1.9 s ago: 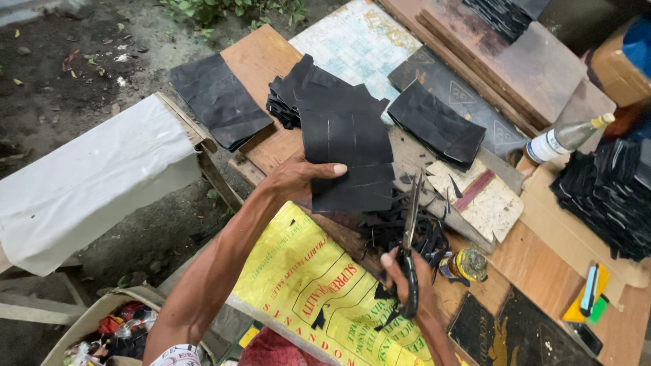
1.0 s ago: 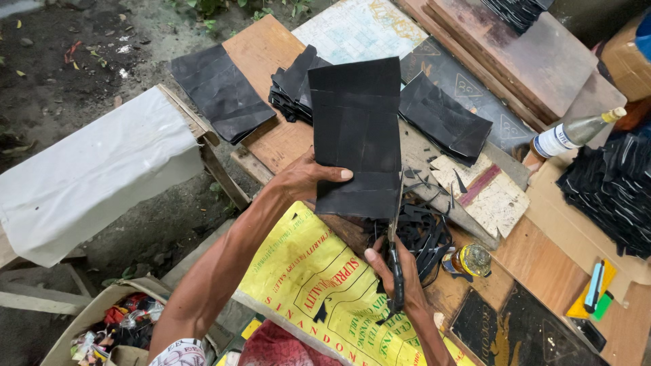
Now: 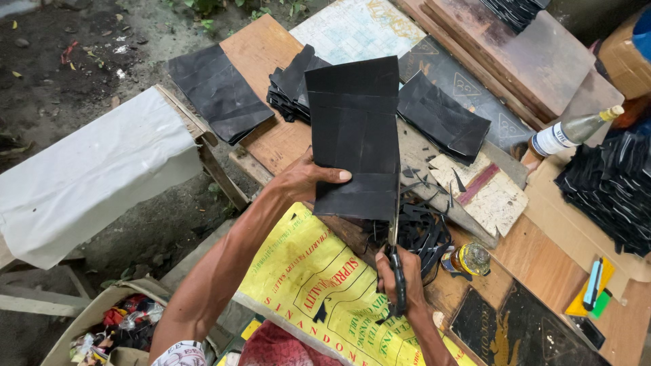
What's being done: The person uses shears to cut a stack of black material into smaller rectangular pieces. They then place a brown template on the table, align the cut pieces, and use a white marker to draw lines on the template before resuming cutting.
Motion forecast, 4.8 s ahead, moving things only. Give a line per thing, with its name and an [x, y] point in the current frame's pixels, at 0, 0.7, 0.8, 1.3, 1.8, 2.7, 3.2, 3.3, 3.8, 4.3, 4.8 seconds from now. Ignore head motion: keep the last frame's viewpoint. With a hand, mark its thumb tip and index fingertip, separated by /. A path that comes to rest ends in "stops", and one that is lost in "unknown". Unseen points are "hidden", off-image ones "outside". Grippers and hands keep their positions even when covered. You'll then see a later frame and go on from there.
black-handled shears: [393, 248] [395, 252] [396, 253] [397, 255] [399, 263] [397, 274] [401, 276] [401, 278] [402, 272] [402, 273] [401, 280]
black rectangular sheet: [354, 139] [359, 157] [360, 159] [359, 160] [362, 174] [361, 184] [368, 198] [370, 201] [369, 209] stops
left hand: [345, 177]/[335, 145] [351, 186]/[355, 159] [351, 187]/[357, 160] [350, 188]/[354, 159] [351, 203]/[360, 173] [350, 202]/[356, 188] [358, 215]/[364, 198] [357, 215]/[363, 195] [356, 212]/[363, 200] stops
right hand: [380, 254]/[377, 263] [373, 248]/[378, 239] [373, 247]/[380, 234] [381, 252]/[380, 251] [380, 254]/[380, 246] [376, 255]/[376, 257] [383, 251]/[379, 255] [380, 255]/[382, 257] [386, 252]/[396, 227] [382, 249]/[390, 227] [385, 250]/[390, 247]

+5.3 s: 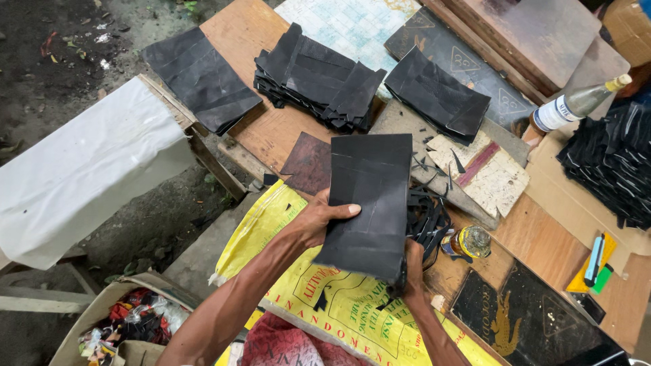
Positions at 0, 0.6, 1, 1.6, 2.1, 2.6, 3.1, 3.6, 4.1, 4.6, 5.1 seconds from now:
black-handled shears: [402, 277] [406, 268] [405, 267] [421, 219] [415, 220] [420, 223] [416, 221] [417, 222] [419, 225] stops
black rectangular sheet: [368, 205] [369, 220] [365, 221] [356, 222] [324, 167] [324, 167] outside [198, 79] [209, 80] stops
left hand: [357, 209]/[359, 192] [356, 225]/[360, 199] [355, 227]/[360, 202] [343, 224]/[346, 193] [295, 176]/[296, 168] [289, 155]/[286, 135] [194, 24]/outside [211, 114]/[201, 104] [205, 107]/[205, 104] [210, 112]/[203, 106] [214, 112]/[202, 98]
right hand: [386, 245]/[390, 251] [396, 235]/[395, 217] [394, 245]/[392, 239] [401, 239]/[398, 245] [398, 230]/[397, 246] [400, 231]/[398, 242] stops

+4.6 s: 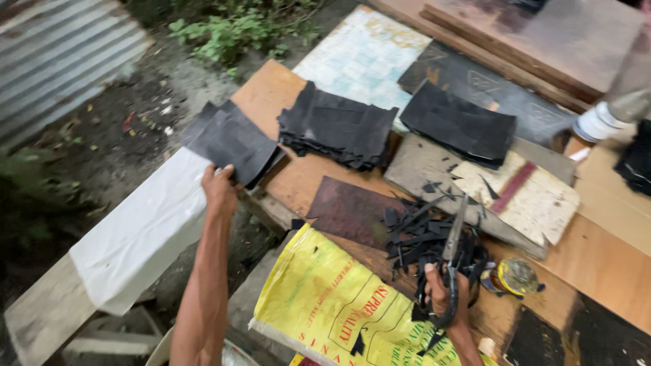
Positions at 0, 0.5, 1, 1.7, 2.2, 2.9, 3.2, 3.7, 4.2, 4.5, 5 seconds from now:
black-handled shears: [450, 258] [448, 260] [448, 256] [449, 254] [428, 249] [423, 238] [416, 230] stops
black rectangular sheet: [232, 140] [228, 142] [275, 96] [310, 131] [358, 204] stops
small stack of black sheets: [272, 166] [272, 166] [272, 166] [272, 166] [272, 166] [272, 166] [272, 166] [230, 139] [239, 143] stops
left hand: [232, 165]/[227, 160] [235, 165]/[224, 154] [287, 132]/[265, 116] [313, 175]/[303, 152] [230, 169]/[216, 158] [242, 178]/[242, 170] [241, 178]/[241, 171] [242, 179]/[240, 168] [225, 157]/[233, 145] [227, 155]/[229, 144] [223, 149]/[232, 139]
right hand: [430, 267]/[430, 276] [427, 266]/[427, 276] [430, 265]/[429, 273] [437, 264]/[435, 271] [415, 257]/[436, 265] [410, 259]/[441, 240] [409, 258]/[426, 237] [413, 263]/[422, 239] [414, 264]/[422, 240] [410, 260]/[419, 236] [419, 252]/[431, 234]

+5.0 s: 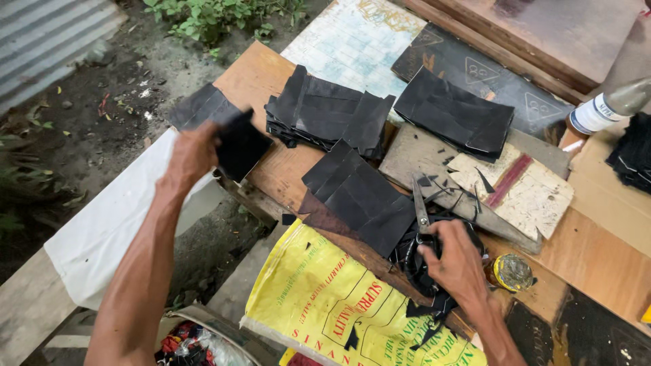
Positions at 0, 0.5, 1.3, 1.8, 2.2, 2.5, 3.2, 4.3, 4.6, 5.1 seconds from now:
black-handled shears: [423, 224] [413, 211] stops
small stack of black sheets: [232, 133] [366, 200] [377, 221] [370, 208] [366, 192] [378, 190] [460, 98] stops
black rectangular sheet: hidden [212, 134] [212, 134] [212, 134] [212, 134] [212, 134] [212, 134] [330, 223] [348, 231] [348, 240]
left hand: [214, 141]/[223, 130] [386, 264]/[393, 245] [333, 198]/[331, 171] [298, 204]/[302, 183] [326, 201]/[319, 178] [332, 185]/[328, 169] [288, 92]/[247, 77] [330, 238]/[327, 213] [316, 237]/[319, 214] [288, 224]/[302, 209]
right hand: [422, 249]/[435, 232] [406, 227]/[398, 215] [393, 248]/[399, 227] [391, 232]/[416, 193] [381, 207]/[396, 202] [400, 215]/[417, 192] [500, 162]/[515, 148] [395, 241]/[396, 218] [419, 247]/[419, 228] [421, 255]/[422, 231]

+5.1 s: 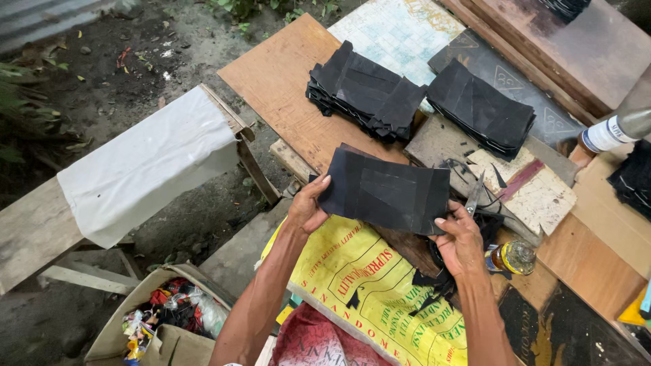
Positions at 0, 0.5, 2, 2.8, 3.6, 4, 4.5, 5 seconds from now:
black rectangular sheet: [386, 192] [394, 196] [388, 191] [379, 191] [372, 184] [290, 150] [324, 137] [359, 166]
brown rectangular template: hidden hidden hidden hidden hidden [373, 170] [420, 191] [467, 184]
left hand: [326, 178]/[339, 170] [343, 182]/[352, 175] [335, 174]/[344, 168] [326, 171]/[330, 163] [324, 182]/[317, 178] [249, 154]/[239, 148] [280, 143]/[266, 129] [320, 177]/[305, 149]
right hand: [440, 221]/[443, 202] [449, 195]/[447, 190] [443, 187]/[440, 183] [441, 193]/[442, 181] [428, 210]/[426, 203] [378, 211]/[398, 159] [431, 222]/[430, 210] [486, 222]/[485, 205]

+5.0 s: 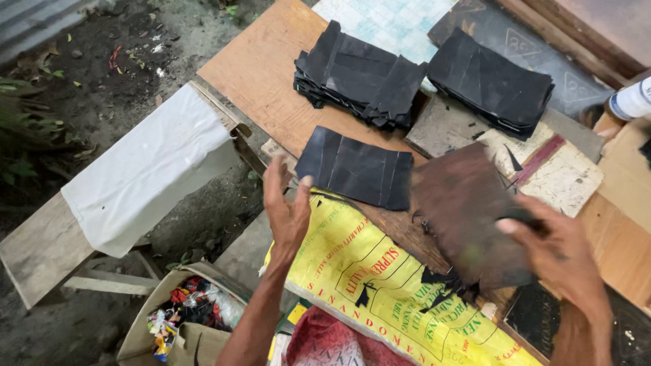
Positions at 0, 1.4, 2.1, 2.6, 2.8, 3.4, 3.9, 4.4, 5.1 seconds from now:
brown rectangular template: [474, 217] [362, 172] stops
left hand: [312, 185]/[292, 155] [321, 157]/[305, 163] [307, 150]/[301, 143] [307, 148]/[302, 146] [308, 147]/[304, 145] [308, 146]/[304, 143] [310, 146]/[305, 144] [373, 183]/[387, 168] [364, 187]/[385, 170]
right hand: [502, 227]/[501, 205] [405, 206]/[411, 186] [405, 205]/[410, 187] [403, 205]/[409, 186] [407, 204]/[409, 186] [422, 201]/[409, 187] [416, 203]/[408, 181] [415, 206]/[398, 179] [423, 225]/[408, 212]

